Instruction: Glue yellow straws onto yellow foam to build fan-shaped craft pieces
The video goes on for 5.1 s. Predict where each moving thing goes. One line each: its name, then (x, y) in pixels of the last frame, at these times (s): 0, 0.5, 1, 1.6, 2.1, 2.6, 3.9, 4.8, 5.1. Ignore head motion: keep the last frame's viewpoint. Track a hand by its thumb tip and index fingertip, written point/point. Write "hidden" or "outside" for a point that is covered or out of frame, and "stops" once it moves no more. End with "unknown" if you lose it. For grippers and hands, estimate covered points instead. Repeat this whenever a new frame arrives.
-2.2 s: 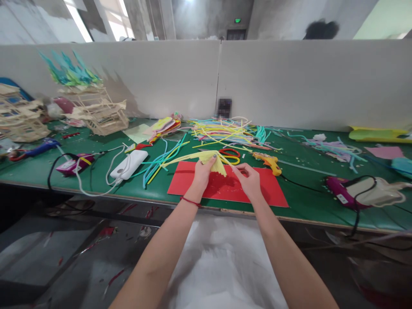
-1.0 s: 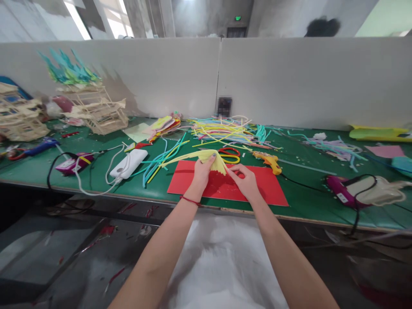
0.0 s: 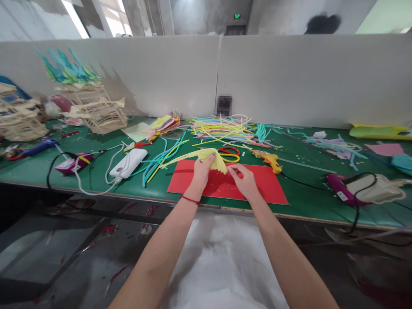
left hand: (215, 154)/(212, 152) (215, 154)/(212, 152) (215, 154)/(212, 152) (216, 154)/(212, 153) (215, 154)/(212, 153) (216, 154)/(212, 153) (225, 162)/(222, 158) stops
right hand: (230, 168)/(227, 172) (233, 166)/(230, 166) (250, 160)/(231, 164) (236, 166)/(234, 164) (226, 174)/(225, 174) (226, 173)/(225, 174) (233, 167)/(230, 168) stops

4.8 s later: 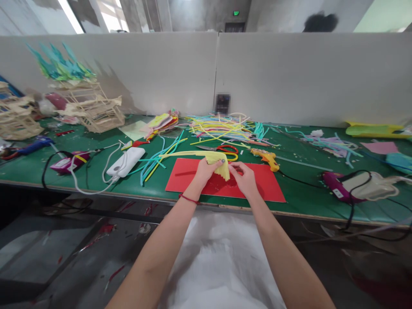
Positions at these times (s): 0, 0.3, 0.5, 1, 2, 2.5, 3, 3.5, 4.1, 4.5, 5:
yellow fan-shaped foam piece with straws: (218, 161) (218, 161) (217, 161) (223, 166) (224, 168) (223, 172) (225, 186) (245, 165) (219, 152) (214, 154) (213, 156)
left hand: (226, 161)/(221, 158) (226, 162)/(221, 158) (226, 161)/(221, 157) (229, 165)/(226, 161) (231, 167)/(228, 164) (230, 164)/(228, 163) (235, 184)/(233, 182) (213, 149)/(233, 161) (225, 159)/(223, 154) (223, 159)/(220, 154) (225, 162)/(220, 155)
right hand: (229, 166)/(228, 168) (229, 166)/(228, 168) (230, 165)/(228, 168) (235, 163)/(232, 164) (235, 163)/(233, 165) (243, 167)/(241, 169) (225, 161)/(221, 169) (259, 146)/(251, 151) (236, 151)/(236, 151) (231, 155)/(230, 154) (233, 154)/(234, 154)

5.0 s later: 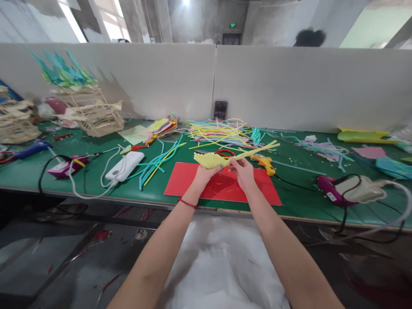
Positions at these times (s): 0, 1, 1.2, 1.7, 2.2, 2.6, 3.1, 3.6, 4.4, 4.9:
right hand: (230, 158)/(232, 158) (233, 155)/(232, 165) (236, 155)/(235, 163) (253, 152)/(251, 158) (262, 151)/(253, 150) (263, 152)/(260, 147) (242, 154)/(236, 155) (232, 156)/(227, 166) (251, 150)/(240, 156) (248, 151)/(237, 154)

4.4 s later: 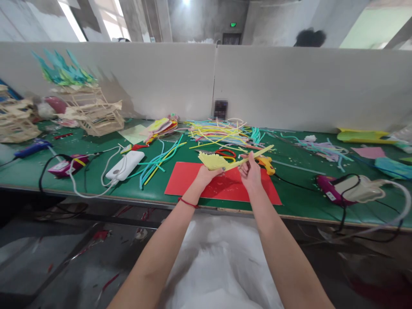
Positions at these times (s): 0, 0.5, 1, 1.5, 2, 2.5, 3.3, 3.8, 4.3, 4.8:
yellow fan-shaped foam piece with straws: (214, 161) (212, 160) (208, 158) (209, 158) (218, 163) (224, 171) stops
long yellow straw: hidden hidden hidden hidden hidden hidden hidden hidden (222, 99) (263, 103)
left hand: (226, 170)/(222, 162) (224, 167)/(221, 162) (218, 163)/(217, 160) (218, 164)/(218, 161) (224, 166)/(222, 162) (213, 160)/(213, 153) (232, 179)/(229, 168) (230, 178)/(226, 169) (230, 178)/(226, 168) (226, 175)/(225, 167)
right hand: (251, 149)/(240, 156) (248, 151)/(237, 153) (266, 167)/(272, 170) (270, 163)/(275, 162) (229, 163)/(230, 164) (231, 166)/(238, 175) (221, 140)/(221, 141) (214, 142)/(217, 143) (221, 113)/(219, 114) (261, 104)/(259, 104)

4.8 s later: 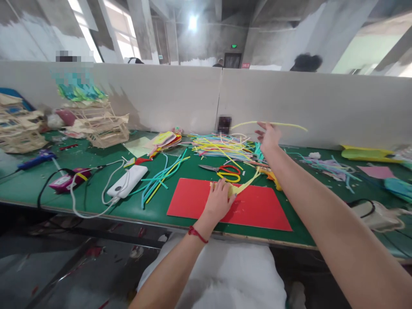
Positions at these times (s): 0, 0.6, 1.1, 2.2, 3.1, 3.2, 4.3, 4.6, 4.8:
long yellow straw: (269, 123) (250, 183) (242, 185) (243, 188) (251, 190) (249, 189) (258, 191) stops
left hand: (233, 194)/(231, 185) (222, 180)/(221, 172) (227, 182)/(224, 182) (225, 180)/(221, 180) (211, 176)/(210, 174) (210, 176)/(210, 175) (221, 185)/(220, 187) (222, 182)/(221, 184) (218, 181)/(218, 183)
right hand: (266, 124)/(264, 123) (252, 182)/(250, 186) (240, 183)/(238, 185) (234, 187)/(232, 186) (239, 183)/(238, 185) (241, 183)/(239, 186) (251, 180)/(250, 184) (253, 179)/(253, 183) (253, 179)/(253, 182)

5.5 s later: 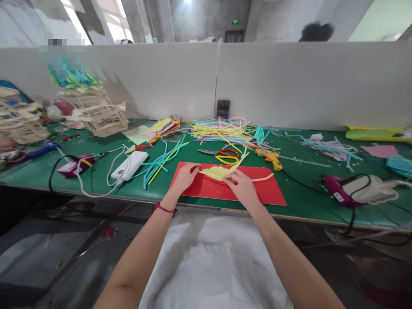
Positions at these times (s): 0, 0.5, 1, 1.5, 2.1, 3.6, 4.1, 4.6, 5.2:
long yellow straw: (236, 180) (241, 183) (240, 186) (239, 185) (239, 185) (238, 185) (239, 185) (240, 187) (246, 189)
left hand: (197, 167)/(202, 166) (197, 174)/(204, 169) (197, 178)/(205, 172) (198, 179)/(204, 174) (201, 170)/(204, 169) (201, 173)/(202, 174) (201, 172)/(203, 172) (198, 168)/(201, 168) (196, 168)/(197, 168)

